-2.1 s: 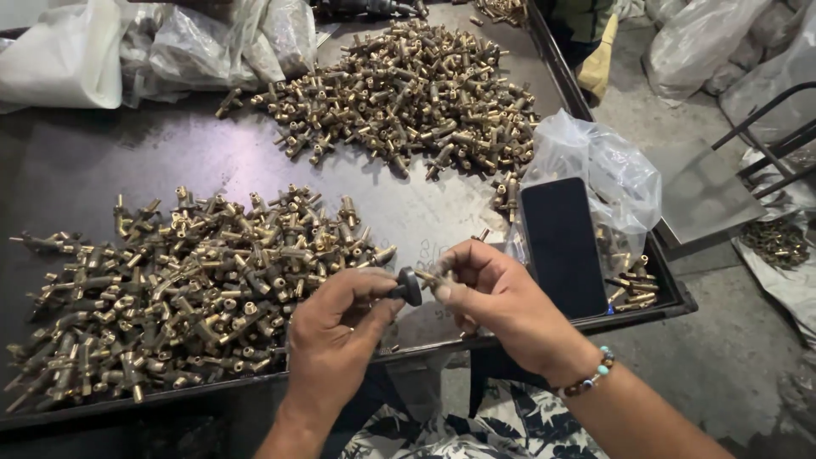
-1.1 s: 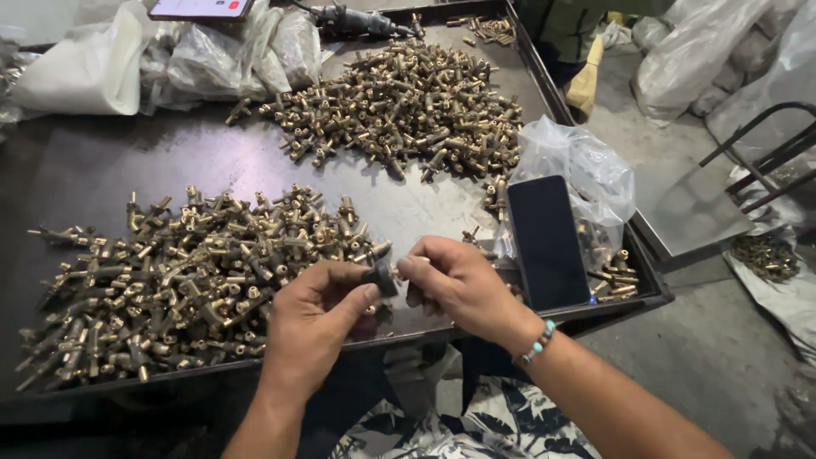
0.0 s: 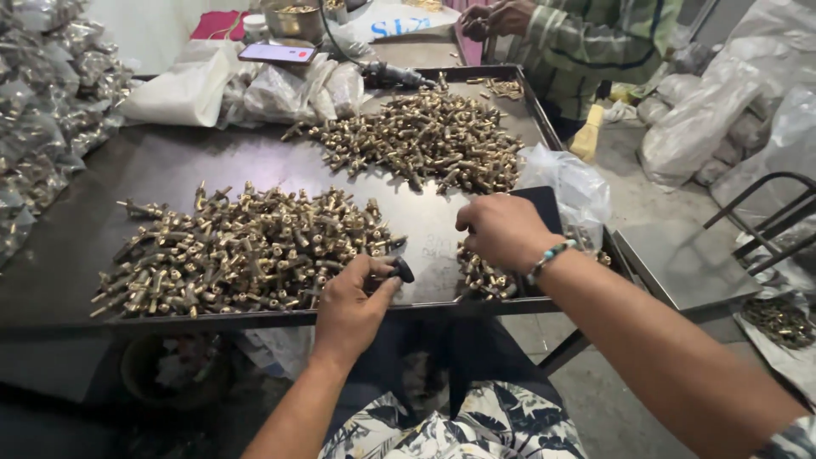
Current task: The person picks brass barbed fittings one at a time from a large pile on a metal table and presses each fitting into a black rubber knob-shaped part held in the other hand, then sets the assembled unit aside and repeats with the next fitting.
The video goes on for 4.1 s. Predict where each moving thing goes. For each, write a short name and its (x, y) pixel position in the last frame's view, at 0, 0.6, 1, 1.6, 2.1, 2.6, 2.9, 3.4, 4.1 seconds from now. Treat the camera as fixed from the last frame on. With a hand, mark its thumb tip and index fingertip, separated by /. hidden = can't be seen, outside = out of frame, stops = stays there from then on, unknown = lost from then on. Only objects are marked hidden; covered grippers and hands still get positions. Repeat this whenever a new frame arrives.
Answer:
black knob-shaped part: (400, 269) (407, 261) (404, 261) (408, 264) (407, 260) (409, 257) (411, 250) (419, 243) (423, 256)
brass barbed fitting: hidden hidden hidden (435, 247) (439, 236) (440, 250) (448, 249) (439, 259) (437, 266)
left hand: (395, 281)/(386, 275) (403, 273)/(395, 260) (398, 274)/(391, 267) (401, 275)/(395, 267) (398, 272)/(394, 262) (399, 270)/(397, 261) (402, 260)/(401, 251) (409, 254)/(407, 240) (414, 267)/(416, 253)
right hand: (475, 242)/(464, 231) (459, 234)/(460, 224) (440, 216)/(453, 207) (435, 247)/(438, 242) (440, 247)/(444, 242) (441, 263)/(455, 255) (449, 259)/(451, 242) (449, 259)/(440, 279) (440, 274)/(429, 269)

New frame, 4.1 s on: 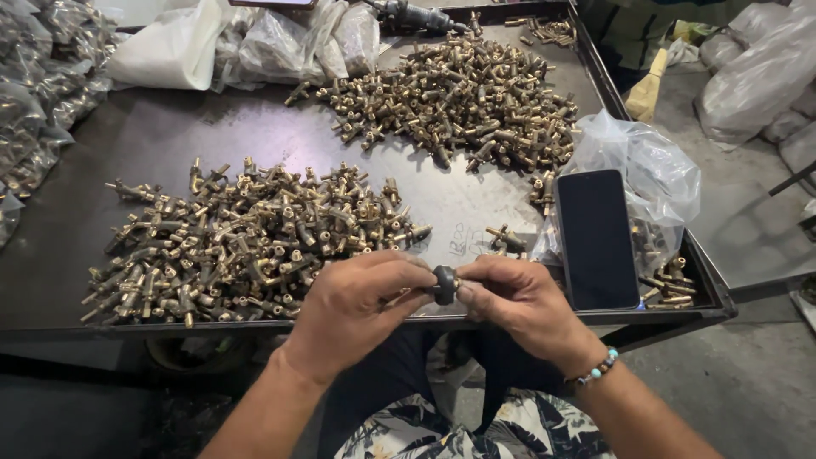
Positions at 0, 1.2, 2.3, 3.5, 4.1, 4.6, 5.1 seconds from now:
black knob-shaped part: (444, 284) (396, 273) (403, 228) (407, 256) (408, 241) (424, 196) (417, 215)
brass barbed fitting: hidden hidden (428, 231) (428, 255) hidden hidden hidden
left hand: (432, 298)/(434, 281) (388, 288)/(381, 278) (390, 242)/(389, 232) (394, 270)/(391, 254) (400, 253)/(391, 241) (413, 205)/(411, 191) (405, 225)/(402, 210)
right hand: (465, 296)/(451, 287) (445, 196)/(441, 179) (437, 244)/(430, 227) (441, 245)/(431, 247) (494, 268)/(466, 252) (462, 213)/(456, 211) (453, 217)/(445, 214)

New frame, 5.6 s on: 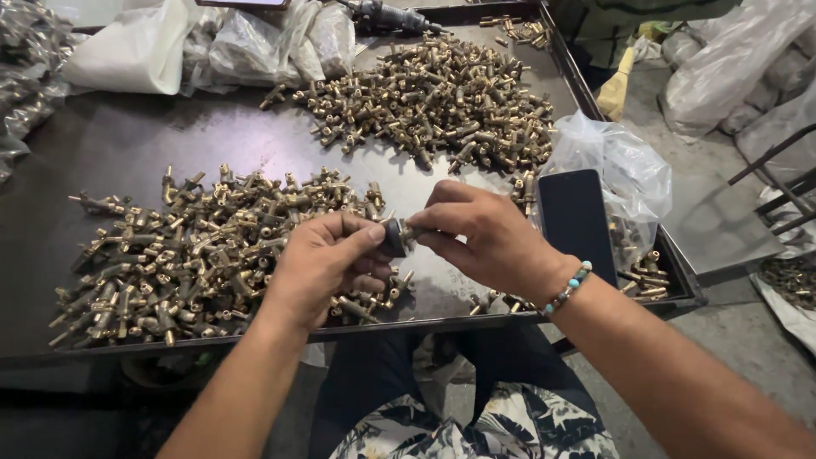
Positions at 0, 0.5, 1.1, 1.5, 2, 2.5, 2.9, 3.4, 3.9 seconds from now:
black knob-shaped part: (394, 237) (406, 238) (352, 267) (376, 276) (407, 253) (417, 240) (410, 254) (399, 249) (399, 271)
brass barbed fitting: (411, 233) (425, 235) (335, 179) hidden hidden hidden hidden hidden hidden
brass barbed fitting: hidden hidden hidden hidden (445, 237) (440, 236) (428, 246) (450, 224) hidden
left hand: (374, 231)/(381, 234) (397, 253)/(392, 241) (338, 280)/(332, 270) (363, 285)/(357, 278) (395, 264)/(393, 249) (405, 253)/(403, 241) (393, 256)/(398, 251) (391, 267)/(381, 256) (387, 291)/(383, 275)
right hand: (421, 241)/(415, 227) (429, 227)/(437, 248) (362, 188)/(356, 173) (486, 268)/(462, 246) (453, 251)/(453, 225) (455, 230)/(443, 239) (438, 253)/(427, 246) (458, 211)/(457, 243) (401, 209)/(403, 172)

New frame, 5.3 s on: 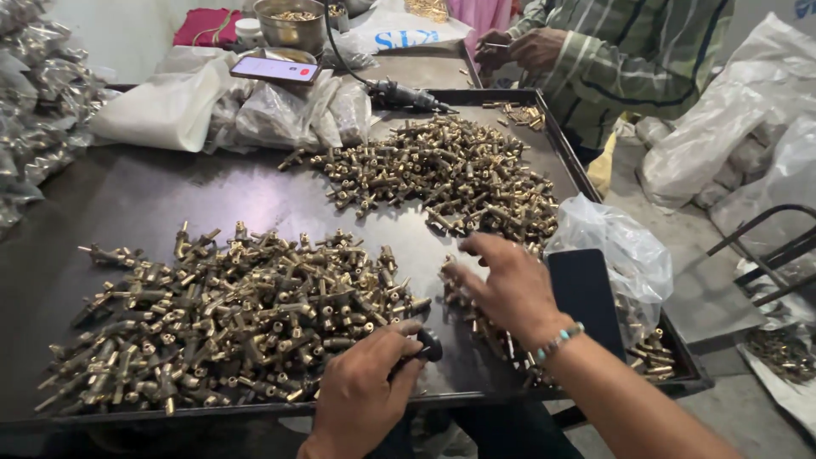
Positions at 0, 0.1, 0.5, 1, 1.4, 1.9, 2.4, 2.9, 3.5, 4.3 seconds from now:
black knob-shaped part: (428, 346) (427, 345) (431, 344) (448, 336) (451, 341) (455, 345) (434, 326) (371, 323) (421, 306) (432, 326)
brass barbed fitting: hidden hidden (455, 265) (470, 345) (474, 343) (474, 345) (450, 322) hidden hidden hidden
brass barbed fitting: hidden hidden hidden hidden hidden hidden hidden hidden (445, 305) (448, 325)
left hand: (415, 361)/(410, 348) (415, 362)/(410, 347) (419, 359)/(416, 339) (433, 350)/(429, 336) (437, 352)/(436, 336) (442, 358)/(441, 339) (416, 341)/(419, 323) (363, 339)/(355, 326) (410, 320)/(408, 309) (418, 338)/(415, 326)
right hand: (454, 271)/(463, 258) (463, 260)/(450, 244) (462, 285)/(462, 274) (483, 353)/(472, 345) (486, 353)/(476, 350) (479, 358)/(469, 343) (452, 317)/(460, 338) (419, 253)/(414, 237) (454, 317)/(453, 303) (459, 335)/(452, 323)

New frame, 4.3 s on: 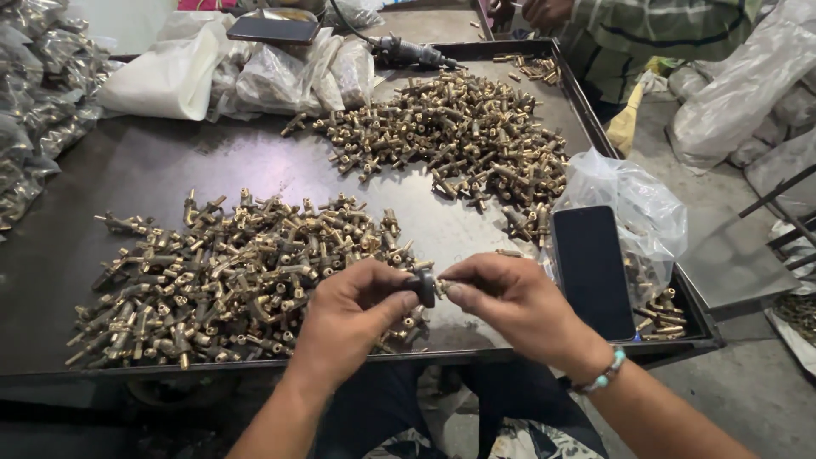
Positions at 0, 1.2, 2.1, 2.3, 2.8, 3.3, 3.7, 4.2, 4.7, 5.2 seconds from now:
black knob-shaped part: (425, 288) (429, 310) (444, 308) (443, 309) (447, 319) (456, 331) (423, 311) (425, 317) (424, 316) (433, 291)
brass barbed fitting: hidden hidden (469, 306) (467, 313) (466, 321) (473, 330) (453, 250) hidden hidden hidden
left hand: (411, 300)/(407, 289) (420, 324)/(415, 307) (431, 319)/(427, 303) (431, 319)/(427, 303) (431, 324)/(433, 313) (442, 341)/(443, 329) (412, 327)/(405, 317) (414, 330)/(411, 319) (413, 331)/(412, 315) (419, 304)/(417, 291)
right hand: (452, 297)/(445, 285) (485, 316)/(508, 287) (475, 321)/(471, 293) (477, 329)/(470, 299) (475, 336)/(468, 308) (488, 329)/(477, 321) (484, 241)/(473, 219) (489, 273)/(468, 265) (479, 274)/(468, 263) (483, 292)/(477, 275)

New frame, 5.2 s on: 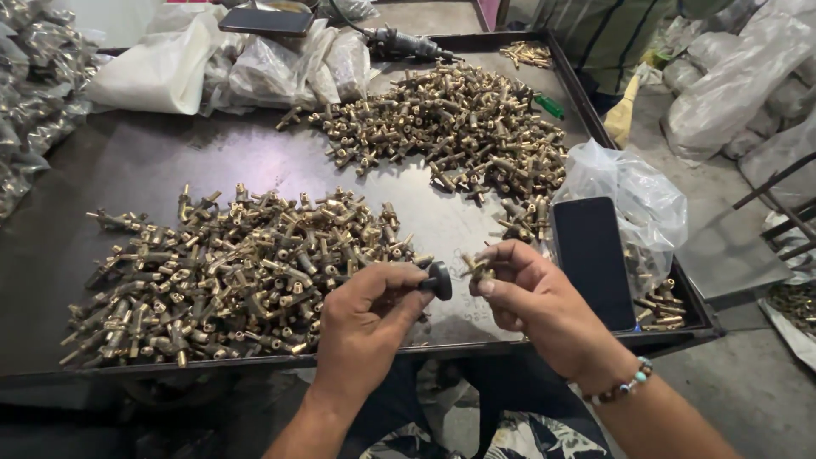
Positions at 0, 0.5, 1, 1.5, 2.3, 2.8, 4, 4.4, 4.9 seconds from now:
black knob-shaped part: (439, 280) (449, 289) (447, 305) (460, 313) (425, 315) (429, 306) (450, 300) (432, 295) (425, 307)
brass barbed fitting: (477, 268) (475, 290) (465, 304) (479, 310) hidden hidden hidden hidden hidden
brass barbed fitting: hidden hidden hidden hidden hidden (470, 267) (470, 304) (472, 264) hidden
left hand: (424, 294)/(422, 282) (435, 301)/(435, 288) (431, 303)/(434, 295) (445, 328)/(439, 314) (414, 329)/(404, 318) (418, 320)/(412, 310) (436, 311)/(434, 296) (423, 311)/(413, 302) (415, 321)/(409, 315)
right hand: (488, 281)/(482, 265) (492, 277)/(479, 298) (479, 306)/(465, 303) (484, 289)/(483, 322) (497, 270)/(512, 256) (482, 274)/(492, 264) (481, 306)/(473, 300) (489, 263)/(480, 268) (499, 298)/(477, 278)

